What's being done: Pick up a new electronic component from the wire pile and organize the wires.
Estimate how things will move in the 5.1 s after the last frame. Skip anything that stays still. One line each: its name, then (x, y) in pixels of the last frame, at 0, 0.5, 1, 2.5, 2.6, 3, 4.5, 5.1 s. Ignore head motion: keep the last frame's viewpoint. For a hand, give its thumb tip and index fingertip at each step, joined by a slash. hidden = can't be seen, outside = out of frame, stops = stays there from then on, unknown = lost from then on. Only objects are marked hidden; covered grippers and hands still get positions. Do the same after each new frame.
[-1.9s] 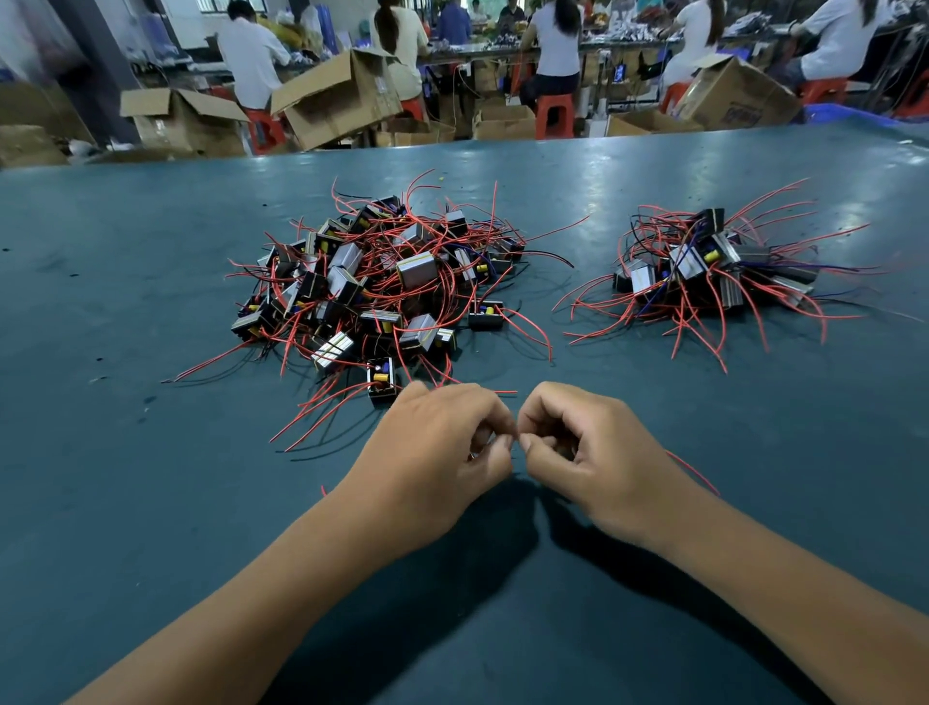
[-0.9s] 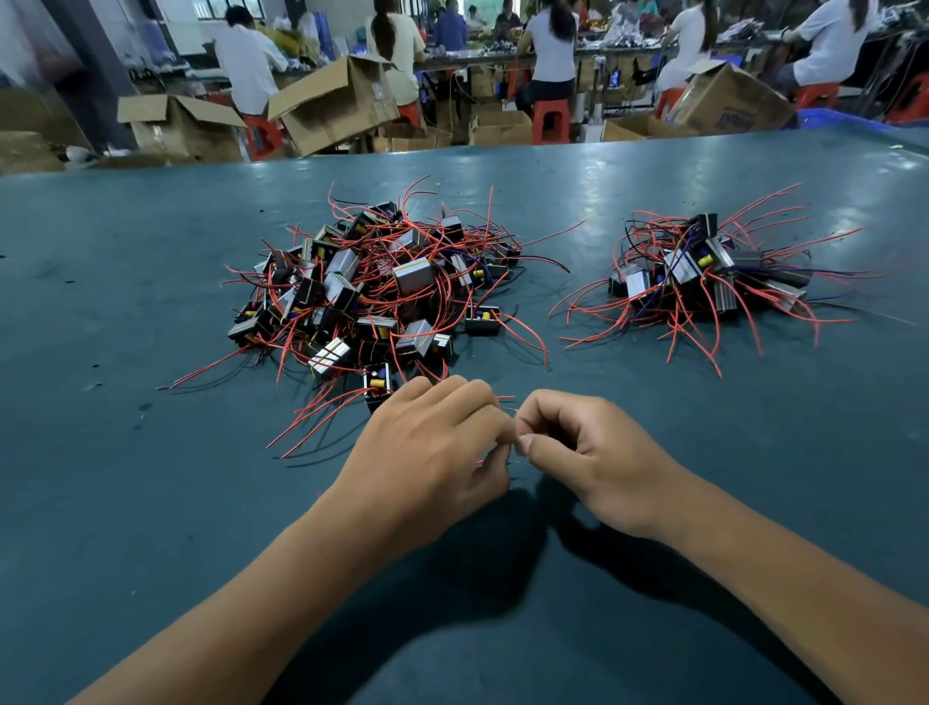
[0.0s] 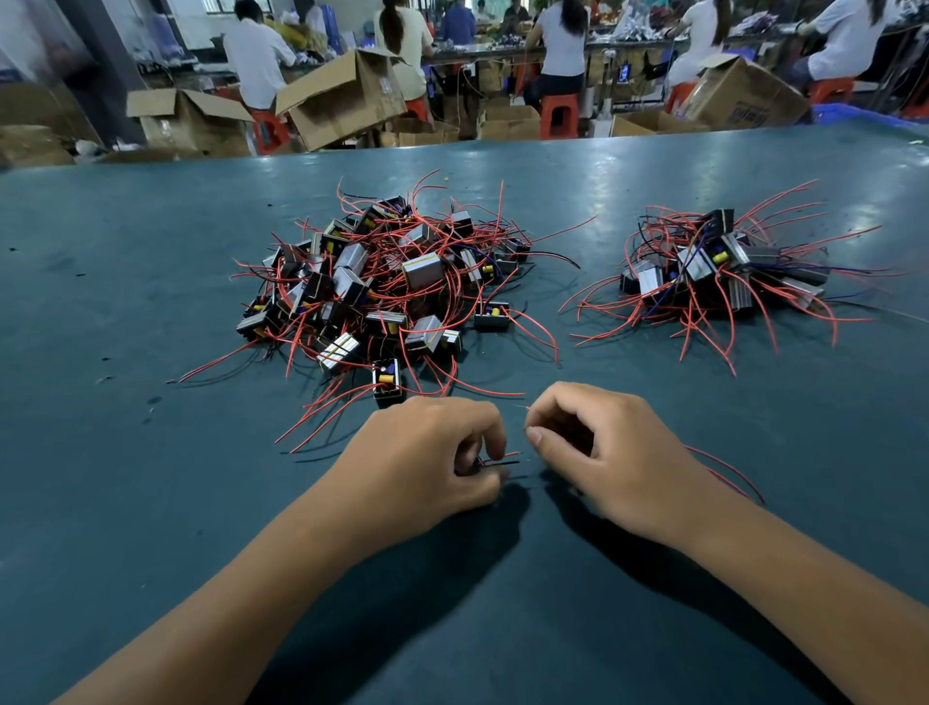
left hand: (507, 472)/(494, 452) (507, 474)/(510, 463) (501, 451)/(493, 458) (503, 442)/(496, 455) (505, 442)/(494, 457) (509, 441)/(496, 455) (502, 447)/(492, 453) (501, 424)/(493, 439)
right hand: (528, 430)/(534, 438) (535, 426)/(542, 436) (535, 428)/(537, 435) (520, 427)/(521, 437) (519, 427)/(520, 437) (514, 430)/(517, 440) (504, 435)/(509, 443) (500, 434)/(508, 443)

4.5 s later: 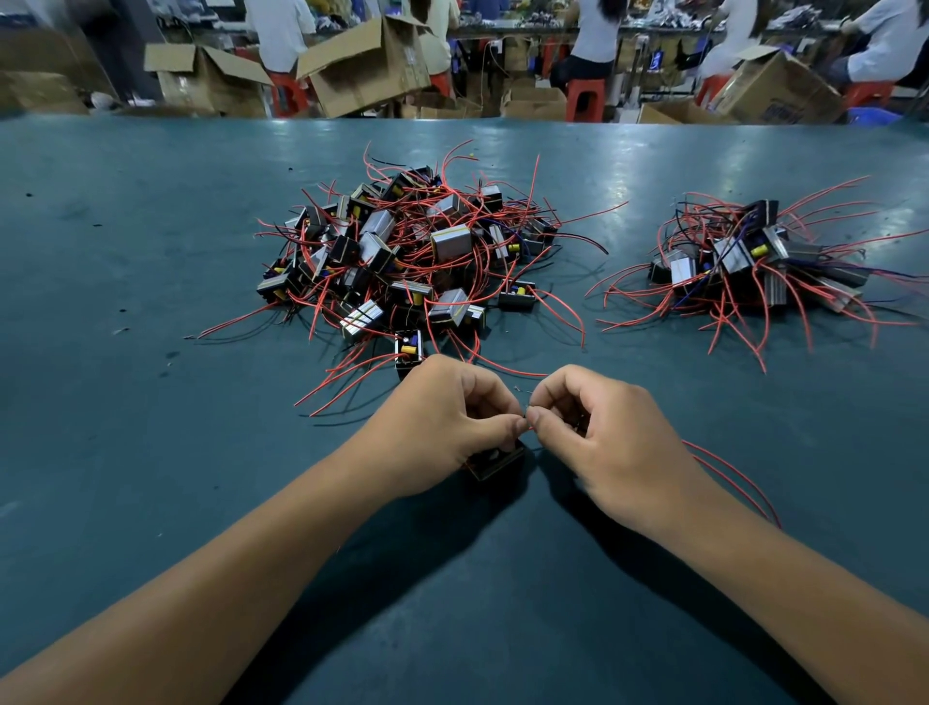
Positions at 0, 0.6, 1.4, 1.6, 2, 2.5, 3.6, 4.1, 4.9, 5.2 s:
left hand: (526, 424)/(515, 429) (528, 400)/(519, 414) (509, 409)/(499, 436) (504, 407)/(513, 404) (516, 417)/(516, 409) (525, 412)/(516, 408) (503, 393)/(497, 397) (509, 405)/(517, 399) (520, 406)/(514, 400) (523, 407)/(514, 404)

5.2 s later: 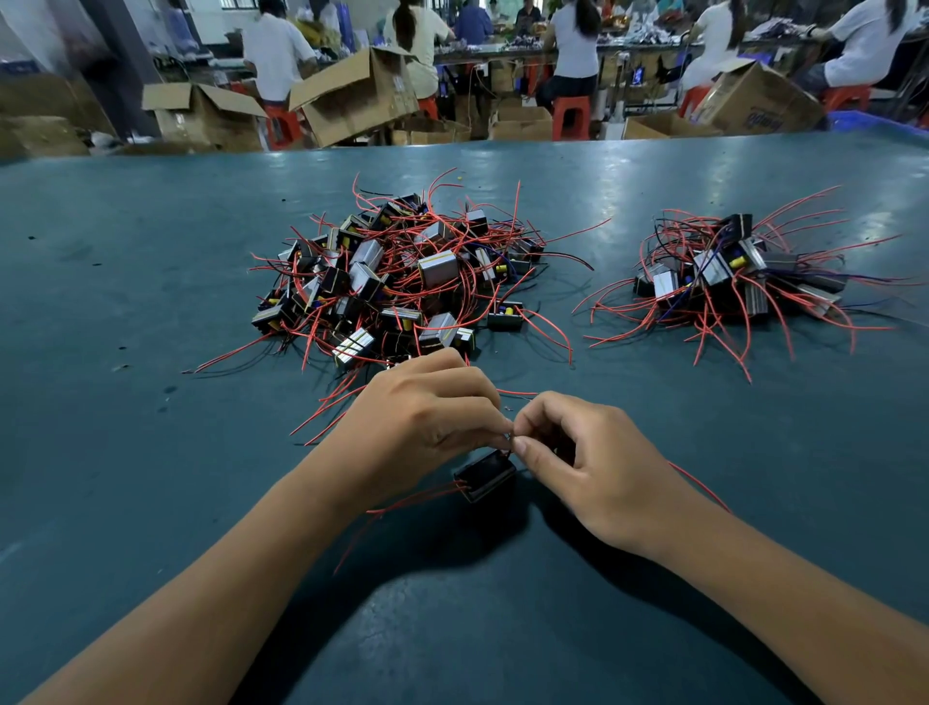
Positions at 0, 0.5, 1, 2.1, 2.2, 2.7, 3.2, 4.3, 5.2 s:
black electronic module with red wires: (483, 475) (484, 475) (488, 477) (487, 476) (487, 476) (487, 474) (495, 481) (499, 488) (510, 500)
left hand: (510, 428)/(502, 425) (509, 427)/(503, 426) (509, 424)/(498, 441) (501, 427)/(498, 444) (500, 426)/(496, 443) (502, 418)/(497, 435) (529, 453)/(523, 462) (520, 439)/(505, 452) (523, 453)/(515, 458)
right hand: (512, 439)/(518, 448) (512, 441)/(518, 448) (513, 440)/(519, 444) (523, 441)/(505, 425) (522, 440)/(509, 426) (566, 383)/(557, 375) (554, 414)/(565, 402) (538, 419)/(541, 434) (523, 430)/(529, 444)

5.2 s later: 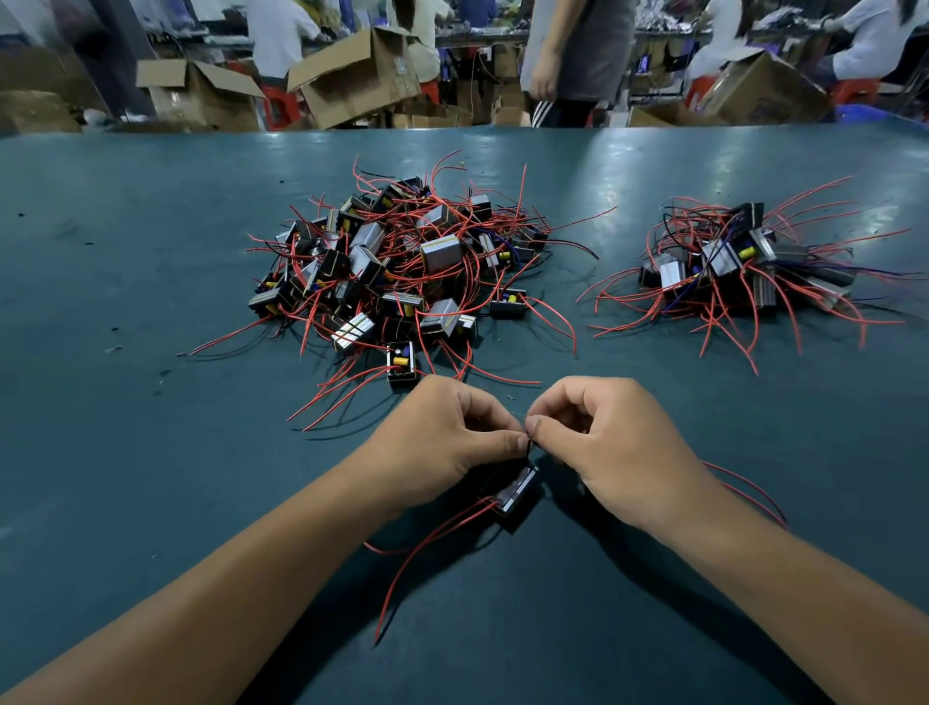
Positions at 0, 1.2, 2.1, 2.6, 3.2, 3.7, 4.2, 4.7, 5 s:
left hand: (526, 443)/(517, 448) (515, 410)/(503, 441) (518, 421)/(509, 415) (496, 413)/(496, 413) (514, 418)/(511, 413) (523, 416)/(508, 441) (508, 424)/(514, 410) (511, 415)/(511, 405) (516, 411)/(509, 416)

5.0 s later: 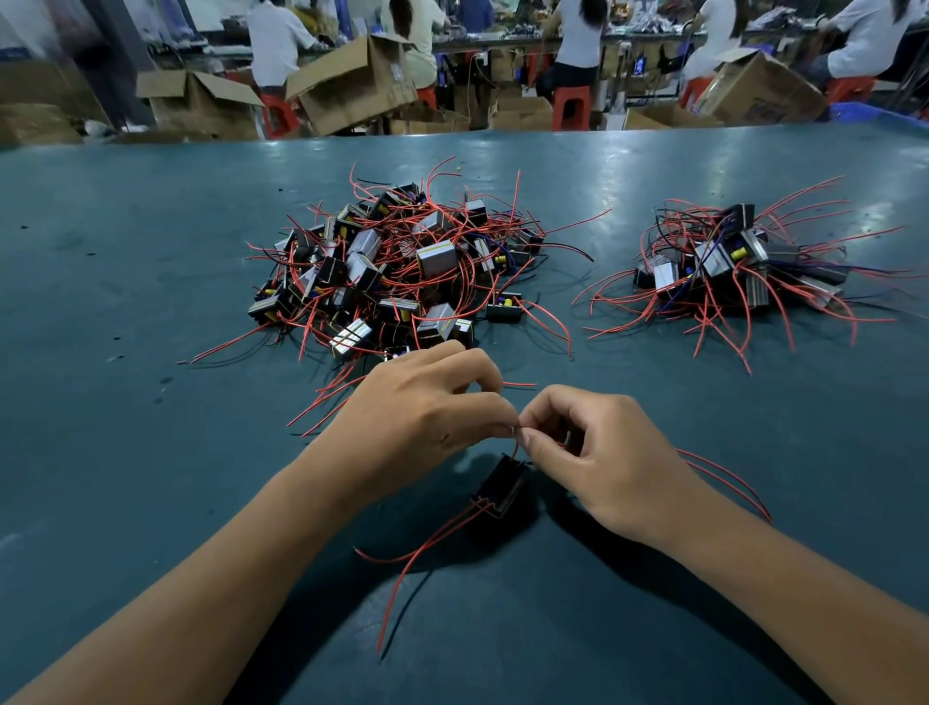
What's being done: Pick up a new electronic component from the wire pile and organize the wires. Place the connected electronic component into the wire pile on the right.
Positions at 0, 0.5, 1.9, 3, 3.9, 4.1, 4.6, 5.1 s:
black electronic module with red wires: (502, 486) (503, 484) (509, 489) (494, 482) (513, 411) (518, 411) (517, 411) (581, 375)
black electronic module with red wires: hidden hidden hidden hidden (556, 426) (560, 420) (544, 413) (598, 377)
left hand: (511, 413)/(505, 418) (513, 418)/(511, 405) (520, 445)/(515, 445) (513, 451)/(503, 447) (521, 407)/(520, 400) (527, 416)/(522, 400) (555, 434)/(503, 402) (543, 400)/(518, 371)
right hand: (519, 431)/(522, 445) (518, 430)/(526, 441) (524, 429)/(530, 440) (542, 434)/(549, 429) (548, 404)/(548, 422) (552, 393)/(546, 415) (537, 395)/(543, 446) (586, 350)/(572, 390)

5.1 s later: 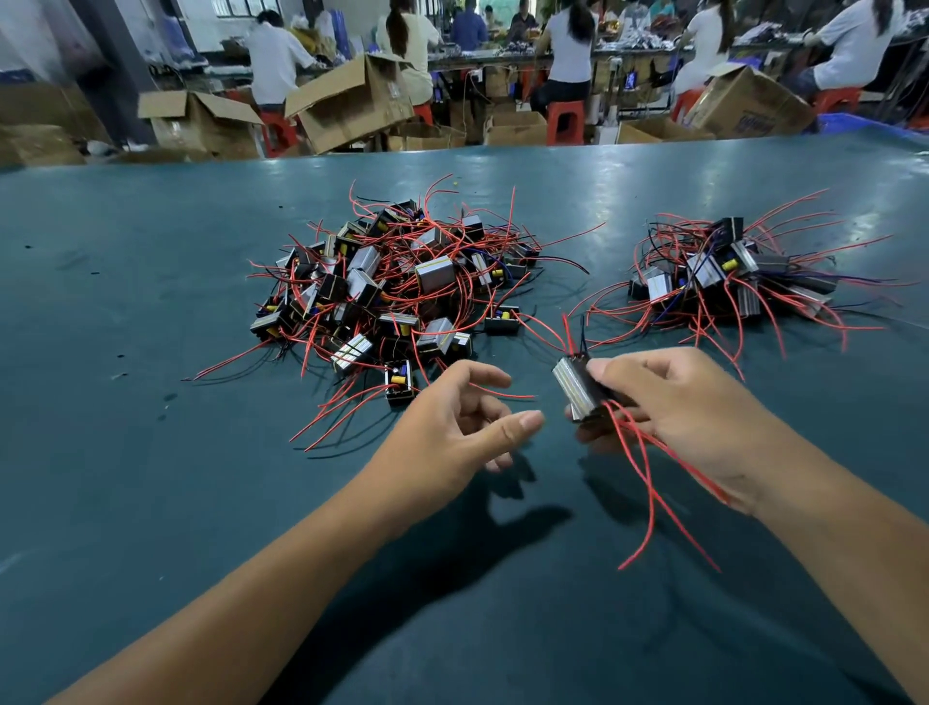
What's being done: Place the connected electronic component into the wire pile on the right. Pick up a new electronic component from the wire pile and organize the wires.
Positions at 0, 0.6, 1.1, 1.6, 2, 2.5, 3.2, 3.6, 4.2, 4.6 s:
black electronic module with red wires: (578, 388) (592, 374) (637, 327) (681, 281) (716, 245) stops
black electronic module with red wires: (595, 390) (610, 376) (657, 328) (704, 280) (741, 242) stops
black and yellow module with red wires: (502, 321) (502, 321) (502, 321) (502, 321) (502, 321) (507, 314) (540, 469) (534, 473) (536, 470) (527, 476)
left hand: (542, 413)/(517, 384) (537, 429)/(517, 405) (524, 427)/(519, 425) (521, 426)/(513, 436) (493, 428)/(476, 442) (507, 424)/(494, 440) (526, 488)/(519, 452) (529, 493)/(518, 459) (531, 485)/(519, 456) (530, 500)/(501, 465)
right hand: (582, 363)/(570, 402) (572, 385)/(583, 394) (728, 236)/(737, 206) (645, 238)/(661, 200) (507, 299)/(522, 236) (493, 321)/(515, 283) (551, 491)/(540, 432) (545, 486)/(542, 439) (549, 489)/(548, 457) (577, 460)/(554, 419)

